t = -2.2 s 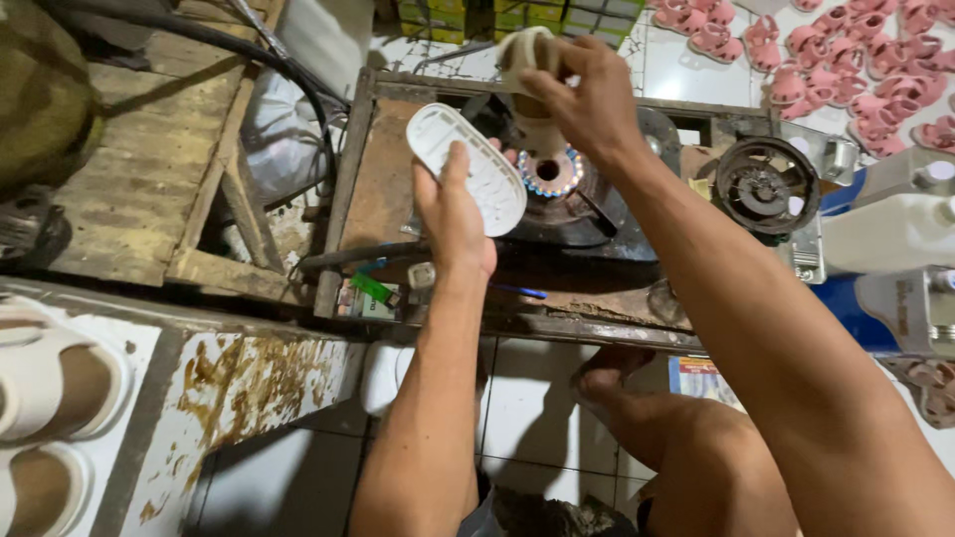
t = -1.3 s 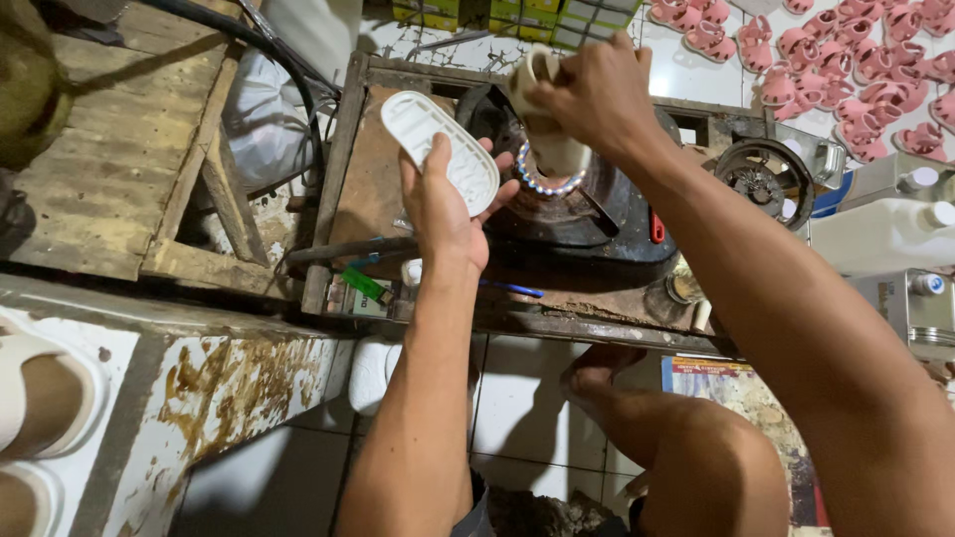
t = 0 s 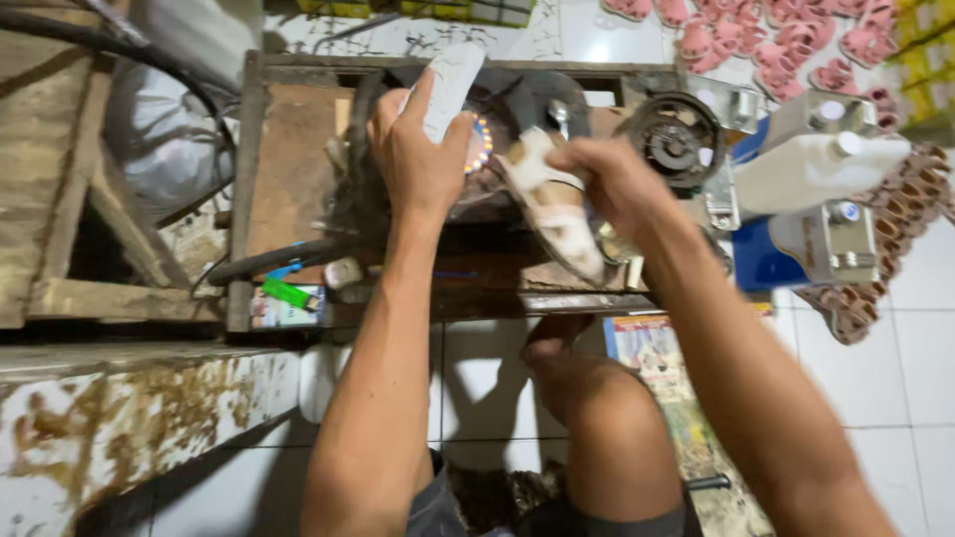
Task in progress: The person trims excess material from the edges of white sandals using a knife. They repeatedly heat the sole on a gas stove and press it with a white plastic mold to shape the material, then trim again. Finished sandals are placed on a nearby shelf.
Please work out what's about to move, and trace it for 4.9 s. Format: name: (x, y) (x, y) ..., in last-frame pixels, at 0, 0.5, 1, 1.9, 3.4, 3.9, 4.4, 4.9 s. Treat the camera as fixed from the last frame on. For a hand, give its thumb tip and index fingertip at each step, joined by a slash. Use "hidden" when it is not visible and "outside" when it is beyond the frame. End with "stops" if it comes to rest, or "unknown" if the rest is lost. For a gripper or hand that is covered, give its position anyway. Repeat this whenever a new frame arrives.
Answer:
white rubber sole: (448, 90) (478, 163) (516, 483) (530, 509) hidden outside outside outside
cream sandal upper on brown last: (552, 203) (683, 352) (655, 477) (572, 521) outside outside outside outside
left hand: (466, 107)/(425, 51) (482, 194)/(454, 133) (444, 427)/(497, 365) (508, 497)/(529, 426) unknown
right hand: (550, 147)/(527, 152) (722, 307)/(658, 291) (706, 441)/(617, 412) outside/(611, 463) outside outside outside outside

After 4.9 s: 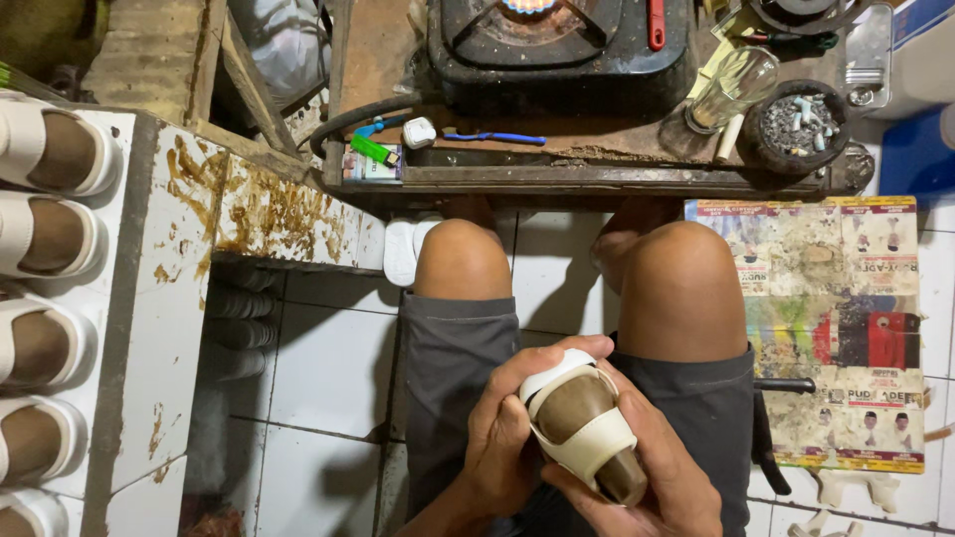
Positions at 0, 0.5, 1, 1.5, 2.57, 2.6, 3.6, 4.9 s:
white rubber sole: (552, 373) (567, 380) (570, 399) (624, 414) (602, 477) (598, 480) (598, 466) (599, 474)
cream sandal upper on brown last: (585, 430) (611, 425) (617, 427) (653, 473) outside outside outside outside
left hand: (507, 407)/(553, 354) (525, 412)/(571, 359) (543, 433)/(564, 367) (581, 499)/(621, 398) (595, 466)/(612, 450) (596, 462)/(610, 451) (554, 468)/(599, 458) (551, 479)/(601, 475)
right hand: (546, 470)/(626, 389) (585, 483)/(645, 383) (578, 474)/(647, 385) (658, 527)/(621, 504) outside/(655, 502) outside/(652, 502) (637, 533)/(644, 473) outside/(644, 477)

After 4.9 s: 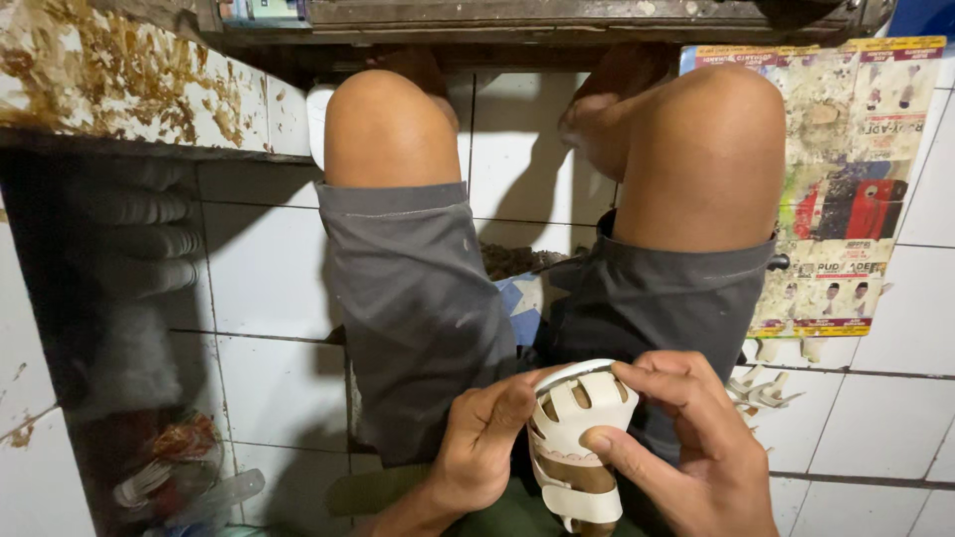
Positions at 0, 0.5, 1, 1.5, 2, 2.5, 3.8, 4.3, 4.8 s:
white rubber sole: (570, 376) (579, 395) (591, 310) (598, 303) (625, 140) (616, 143) (605, 310) (610, 315) (607, 327)
cream sandal upper on brown last: (579, 445) (533, 404) (538, 320) (545, 313) (619, 68) (630, 97) (564, 357) (569, 358) (572, 367)
left hand: (519, 388)/(571, 374) (527, 370)/(542, 311) (530, 290)/(532, 218) (541, 276)/(540, 204) (637, 190)/(620, 3) (668, 156)/(665, 42) (556, 365)/(563, 251) (594, 399)/(577, 281) (603, 414)/(589, 304)
right hand: (596, 440)/(617, 376) (628, 402)/(636, 310) (619, 381)/(623, 282) (624, 369)/(641, 255) (629, 223)/(723, 123) (665, 174)/(700, 103) (630, 348)/(628, 270) (639, 353)/(631, 290) (644, 354)/(638, 294)

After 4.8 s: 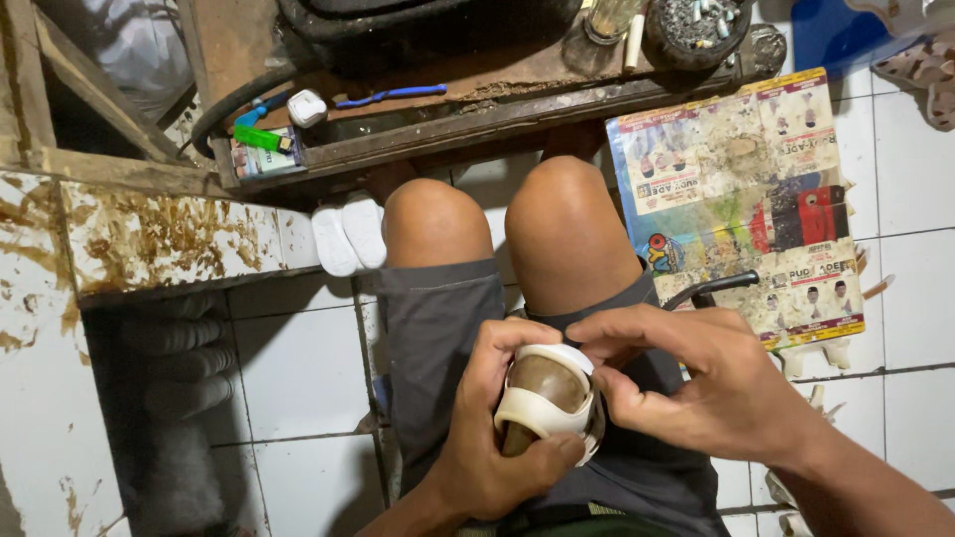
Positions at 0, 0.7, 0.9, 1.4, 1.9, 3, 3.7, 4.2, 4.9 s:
white rubber sole: (567, 362) (572, 361) (578, 362) (567, 348) (580, 382) (572, 324) (572, 326) (563, 316) (566, 319)
cream sandal upper on brown last: (545, 403) (539, 399) (541, 400) (541, 389) (648, 389) (603, 351) (530, 340) (528, 333) (525, 331)
black cobbler's hammer: (703, 291) (703, 291) (703, 291) (703, 291) (703, 291) (703, 291) (775, 299) (710, 311) (725, 360)
left hand: (577, 440)/(550, 346) (550, 414)/(532, 327) (552, 419)/(533, 331) (564, 421)/(533, 330) (568, 345)/(587, 309) (618, 401)/(581, 287) (502, 321)/(525, 265) (531, 336)/(545, 284) (504, 308)/(533, 260)
right hand: (604, 380)/(584, 331) (604, 399)/(596, 340) (602, 391)/(594, 342) (619, 397)/(597, 341) (721, 411)/(639, 294) (644, 380)/(632, 300) (702, 296)/(674, 284) (627, 327)/(597, 312) (646, 379)/(607, 359)

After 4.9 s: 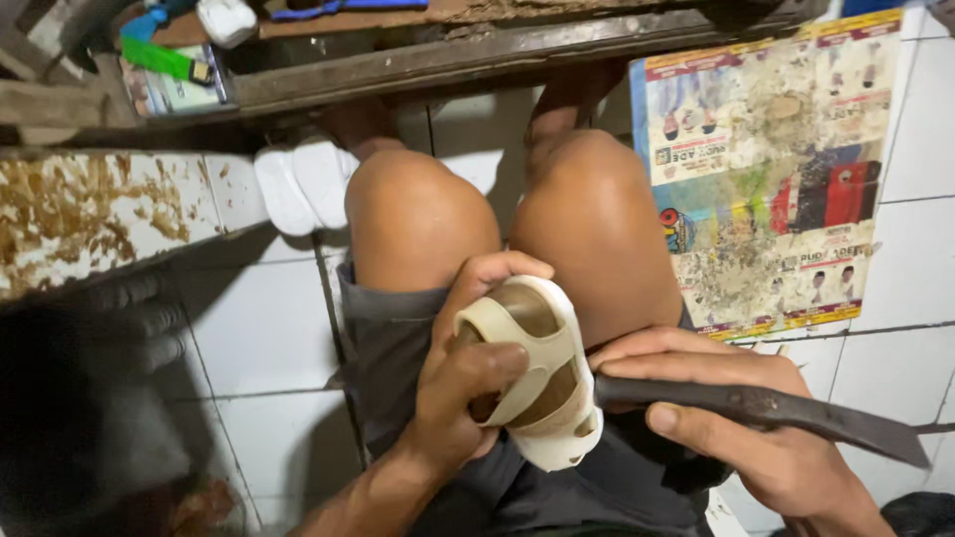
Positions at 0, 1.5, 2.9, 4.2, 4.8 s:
white rubber sole: (582, 362) (583, 360) (598, 376) (589, 351) (593, 354)
cream sandal upper on brown last: (530, 373) (568, 395) (547, 386) (536, 358) (541, 364)
black cobbler's hammer: (758, 407) (768, 336) (769, 427) (760, 412) (770, 392)
left hand: (507, 351)/(540, 271) (596, 460)/(574, 363) (550, 338)/(564, 308) (556, 331)/(546, 290) (551, 321)/(552, 292)
right hand: (665, 424)/(618, 387) (728, 364)/(653, 341) (666, 440)/(620, 399) (649, 416)/(613, 377) (664, 385)/(632, 346)

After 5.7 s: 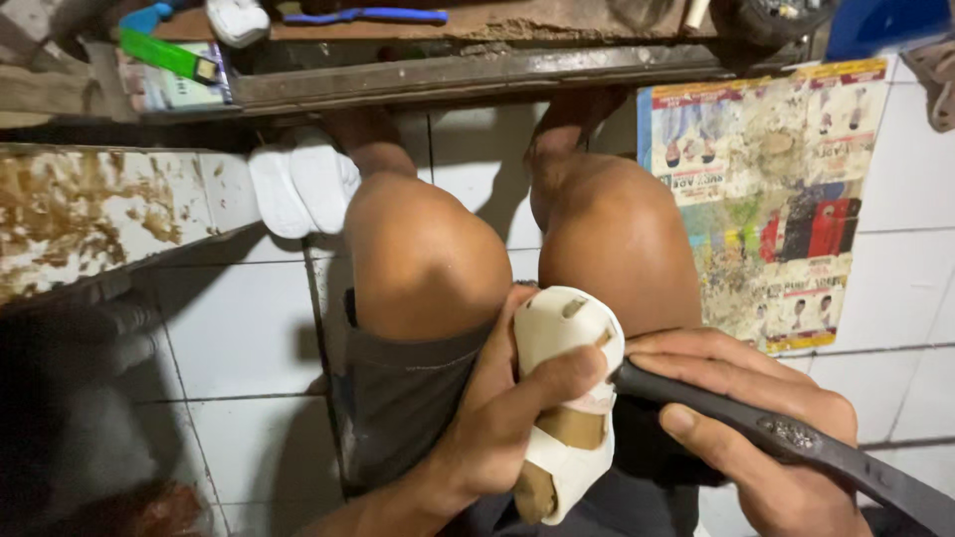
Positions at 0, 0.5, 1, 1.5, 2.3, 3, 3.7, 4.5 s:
white rubber sole: (612, 373) (622, 374) (627, 371) (647, 365) (643, 375) (702, 445) (590, 284) (588, 274)
cream sandal upper on brown last: (567, 400) (574, 391) (575, 394) (604, 375) (605, 384) (654, 508) (533, 319) (530, 308)
black cobbler's hammer: (786, 437) (805, 397) (812, 360) (827, 312) (824, 329) (884, 282) (768, 433) (738, 462)
left hand: (584, 352)/(575, 317) (616, 395)/(582, 346) (615, 399)/(584, 350) (641, 416)/(597, 348) (635, 432)/(606, 368) outside/(580, 383) (555, 298)/(503, 240) (554, 297)/(469, 221)
right hand: (671, 409)/(641, 361) (699, 404)/(653, 354) (709, 390)/(657, 348) (749, 380)/(666, 340) (732, 386)/(670, 361) (815, 312)/(733, 288) (724, 410)/(670, 344) (693, 435)/(648, 363)

